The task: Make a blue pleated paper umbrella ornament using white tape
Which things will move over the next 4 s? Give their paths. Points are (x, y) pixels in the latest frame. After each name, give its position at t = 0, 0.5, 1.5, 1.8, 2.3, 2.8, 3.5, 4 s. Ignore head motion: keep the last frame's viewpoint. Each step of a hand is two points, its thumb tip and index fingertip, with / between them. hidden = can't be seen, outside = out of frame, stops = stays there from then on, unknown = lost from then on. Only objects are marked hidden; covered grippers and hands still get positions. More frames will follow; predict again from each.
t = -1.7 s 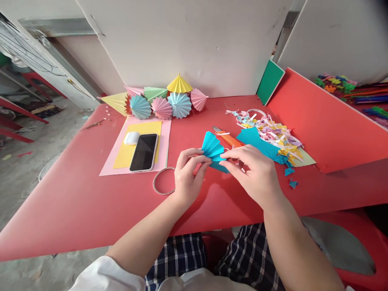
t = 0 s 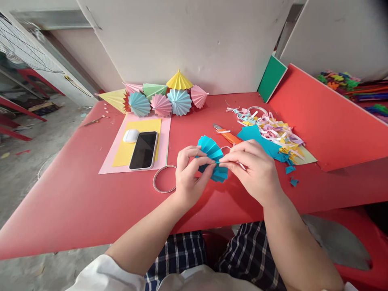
left hand: (212, 163)/(213, 163) (210, 164)/(214, 164) (210, 162)/(211, 161) (209, 160)/(210, 161) (210, 162)/(212, 163) (211, 163)/(213, 164) (200, 153)/(200, 152) (202, 153)/(201, 152)

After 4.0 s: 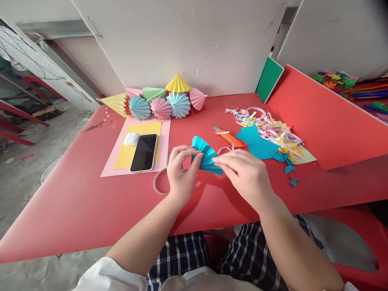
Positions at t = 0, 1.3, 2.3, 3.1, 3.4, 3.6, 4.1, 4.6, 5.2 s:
blue pleated paper ornament: (207, 156) (214, 161) (207, 153) (199, 163) (202, 169) (201, 164) (200, 154) (206, 165) (213, 169)
left hand: (200, 155)/(200, 154) (211, 165)/(215, 162) (191, 149)/(188, 145) (168, 142)/(188, 135) (171, 141)/(194, 140) (170, 141)/(193, 137) (171, 144)/(186, 138) (185, 151)/(198, 148) (199, 154)/(209, 144)
right hand: (220, 162)/(212, 162) (224, 161)/(217, 163) (213, 172)/(217, 135) (202, 188)/(220, 134) (208, 193)/(217, 136) (207, 182)/(214, 139) (200, 180)/(215, 138) (224, 158)/(221, 140) (219, 155)/(214, 155)

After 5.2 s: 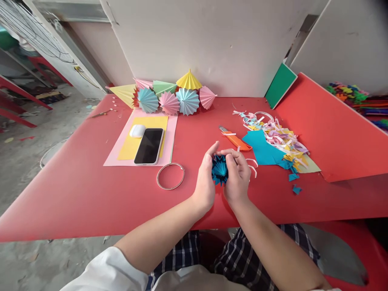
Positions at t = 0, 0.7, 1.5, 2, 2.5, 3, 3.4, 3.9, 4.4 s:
blue pleated paper ornament: (219, 169) (226, 168) (225, 172) (224, 176) (222, 177) (226, 175) (230, 172) (231, 166) (226, 168)
left hand: (208, 153)/(217, 144) (211, 162)/(216, 150) (215, 169)/(218, 156) (208, 166)/(222, 158) (202, 161)/(214, 147) (208, 156)/(232, 149) (205, 157)/(226, 148) (222, 179)/(218, 165) (217, 175)/(219, 171)
right hand: (228, 155)/(223, 155) (239, 144)/(231, 151) (242, 151)/(232, 159) (235, 158)/(226, 162) (232, 157)/(219, 167) (231, 154)/(224, 168) (240, 146)/(233, 159) (241, 144)/(232, 146) (234, 146)/(225, 149)

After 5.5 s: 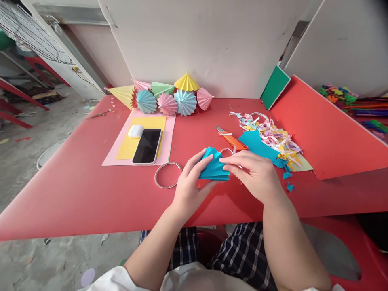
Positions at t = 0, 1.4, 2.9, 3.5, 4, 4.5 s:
left hand: (219, 180)/(214, 156) (210, 171)/(213, 171) (209, 171)/(212, 171) stops
right hand: (227, 167)/(221, 162) (228, 166)/(222, 171) (232, 169)/(228, 169) (229, 171)/(226, 171) (232, 171)/(227, 172) (233, 167)/(229, 170)

